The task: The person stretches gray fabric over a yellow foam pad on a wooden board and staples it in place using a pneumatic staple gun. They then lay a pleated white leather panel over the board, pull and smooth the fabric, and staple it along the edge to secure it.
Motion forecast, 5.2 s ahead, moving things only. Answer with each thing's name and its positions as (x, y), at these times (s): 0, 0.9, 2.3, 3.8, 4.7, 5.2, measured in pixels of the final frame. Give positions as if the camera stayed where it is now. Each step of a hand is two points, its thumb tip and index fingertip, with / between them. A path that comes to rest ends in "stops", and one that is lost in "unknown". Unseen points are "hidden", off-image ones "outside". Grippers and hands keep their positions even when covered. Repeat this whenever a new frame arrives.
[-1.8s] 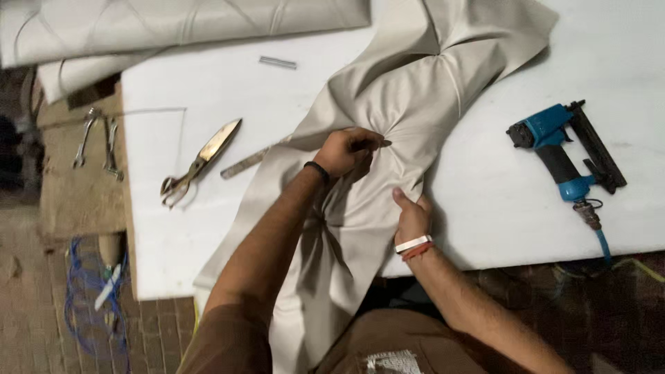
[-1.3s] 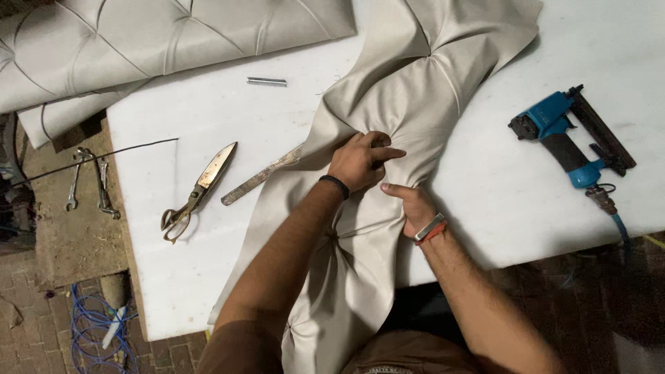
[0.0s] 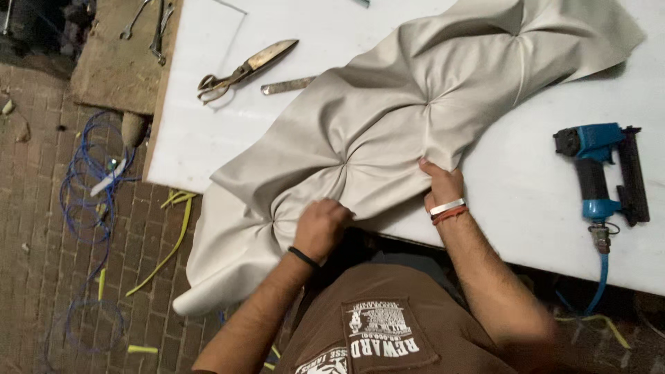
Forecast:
board upholstered with tufted pale gray leather: (387, 135) (388, 135) (399, 142) (387, 141) (385, 139) (389, 110)
left hand: (349, 220)/(349, 216) (372, 176)/(371, 169) (424, 167)/(434, 161) (426, 192)/(438, 178) (337, 240)/(340, 205) (301, 255)/(303, 189)
right hand: (421, 160)/(428, 153) (420, 163)/(422, 153) (424, 192)/(428, 194) (427, 196)/(429, 195) (423, 182)/(436, 199) (426, 108)/(422, 131)

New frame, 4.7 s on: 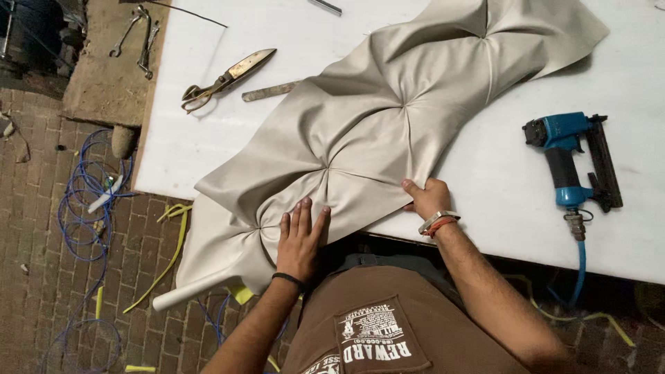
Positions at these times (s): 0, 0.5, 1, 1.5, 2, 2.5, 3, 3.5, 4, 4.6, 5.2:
board upholstered with tufted pale gray leather: (366, 140) (362, 111) (330, 70) (350, 79) (346, 85) (348, 84) (346, 91) (346, 95) (372, 72) (369, 105) (370, 136)
blue and black pneumatic staple gun: (569, 161) (569, 161) (569, 161) (569, 161) (577, 151) (399, 106) (385, 86) (380, 99) (567, 149) (562, 172) (562, 172)
left hand: (324, 241)/(324, 206) (283, 253)/(283, 190) (304, 46)/(318, 37) (336, 88)/(333, 33) (332, 86)/(330, 25) (335, 87)/(332, 25) (331, 87)/(336, 24) (322, 99)/(336, 29) (376, 115)/(401, 75) (269, 239)/(276, 227) (309, 212)/(322, 200)
right hand: (405, 181)/(418, 197) (399, 108)/(398, 131) (327, 69)/(320, 78) (347, 94)/(347, 102) (537, 169)/(607, 152) (392, 133)/(397, 116) (381, 113)/(388, 113) (377, 124)/(385, 114) (530, 156)/(558, 130) (362, 208)/(363, 211) (327, 226)/(321, 232)

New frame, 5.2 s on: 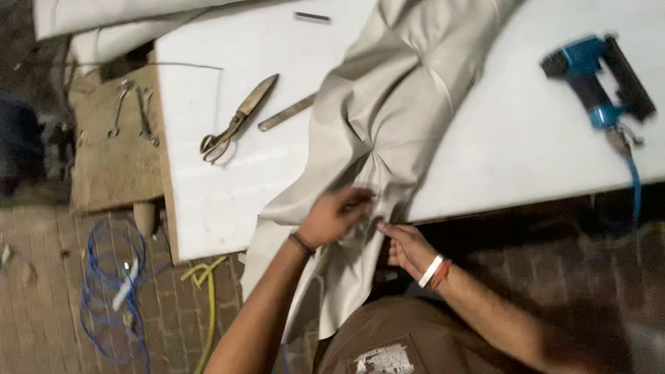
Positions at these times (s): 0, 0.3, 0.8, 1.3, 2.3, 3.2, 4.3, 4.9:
left hand: (364, 210)/(370, 194) (359, 182)/(366, 169) (382, 160)/(391, 156) (378, 164)/(387, 157) (381, 165)/(390, 157) (372, 201)/(377, 184) (361, 216)/(361, 214) (394, 213)/(408, 187)
right hand: (379, 222)/(374, 231) (400, 213)/(398, 201) (403, 207)/(398, 197) (402, 170)/(385, 167) (392, 191)/(392, 179) (409, 201)/(412, 194) (407, 190)/(409, 184) (417, 205)/(418, 199)

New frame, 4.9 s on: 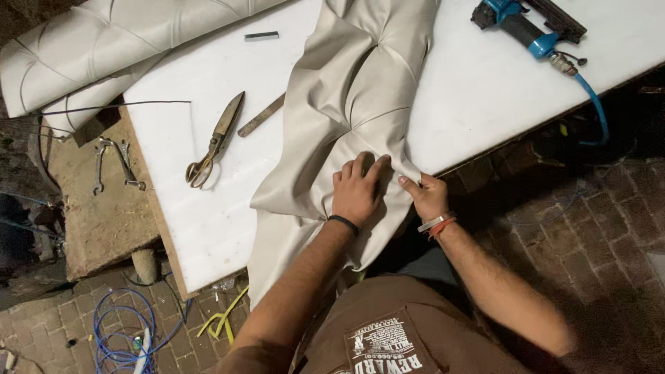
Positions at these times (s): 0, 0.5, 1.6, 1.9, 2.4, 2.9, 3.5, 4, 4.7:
board upholstered with tufted pale gray leather: (362, 99) (363, 98) (362, 97) (364, 98) (363, 95) (358, 86) (343, 77) (322, 27) (304, 57)
left hand: (380, 186)/(385, 157) (385, 169)/(388, 156) (389, 184)/(397, 170) (396, 194)/(399, 176) (393, 186)/(394, 181) (381, 186)/(370, 165) (332, 255)/(320, 226) (335, 228)/(302, 204) (280, 134)/(270, 120)
right hand: (400, 176)/(400, 171) (403, 181)/(403, 172) (410, 182)/(409, 186) (403, 185)/(411, 190) (395, 186)/(404, 189) (393, 183)/(404, 185) (376, 176)/(387, 179) (327, 103)/(327, 110) (295, 131)/(308, 140)

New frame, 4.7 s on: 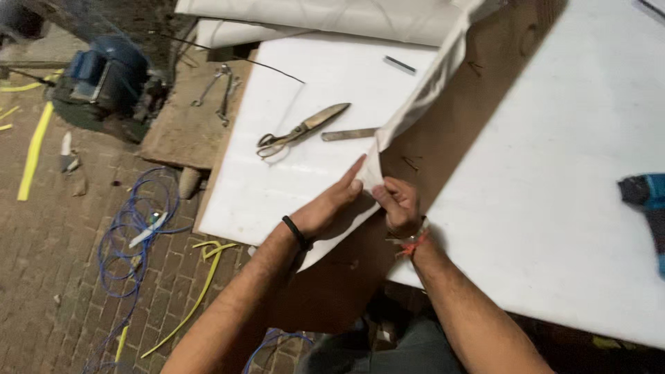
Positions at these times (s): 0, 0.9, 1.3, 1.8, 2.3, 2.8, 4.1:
board upholstered with tufted pale gray leather: (431, 130) (454, 132) (454, 115) (463, 121) (468, 120) (466, 148) (398, 220)
blue and black pneumatic staple gun: (648, 213) outside (576, 252) (477, 226) (476, 239) outside outside
left hand: (361, 184)/(362, 160) (377, 211)/(369, 162) (387, 202)/(375, 151) (387, 204)/(381, 150) (381, 215)/(383, 151) (373, 261)/(391, 218) (399, 271)/(415, 278)
right hand: (376, 186)/(382, 200) (648, 242)/outside (520, 267)/(522, 245) (454, 241)/(461, 237) (448, 246)/(455, 242) (627, 226)/(658, 187) (385, 190)/(393, 154)

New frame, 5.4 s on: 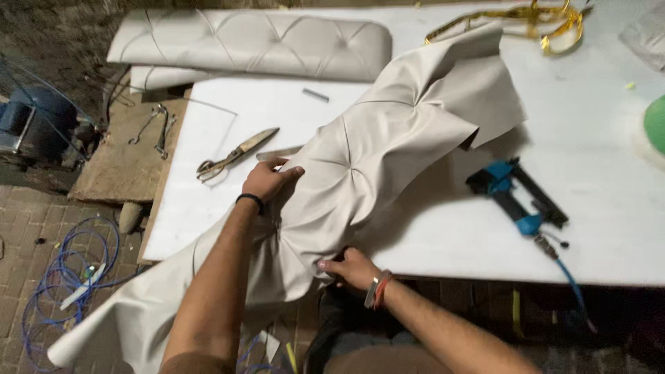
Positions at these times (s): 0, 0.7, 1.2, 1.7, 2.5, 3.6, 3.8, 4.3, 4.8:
board upholstered with tufted pale gray leather: (317, 197) (326, 216) (330, 226) (333, 230) (325, 224) (319, 217) stops
left hand: (299, 170)/(286, 162) (312, 282)/(316, 266) (342, 211)/(346, 208) (358, 209)/(368, 203) (318, 269)/(318, 246) (308, 249)/(306, 242) (305, 247)/(305, 240) (308, 246)/(313, 240) (318, 241)/(319, 241)
right hand: (321, 260)/(331, 267) (376, 242)/(382, 240) (381, 234)/(384, 229) (363, 225)/(357, 215) (366, 233)/(373, 232) (357, 221)/(364, 222) (358, 226)/(364, 226) (359, 228)/(364, 232) (360, 247)/(368, 246)

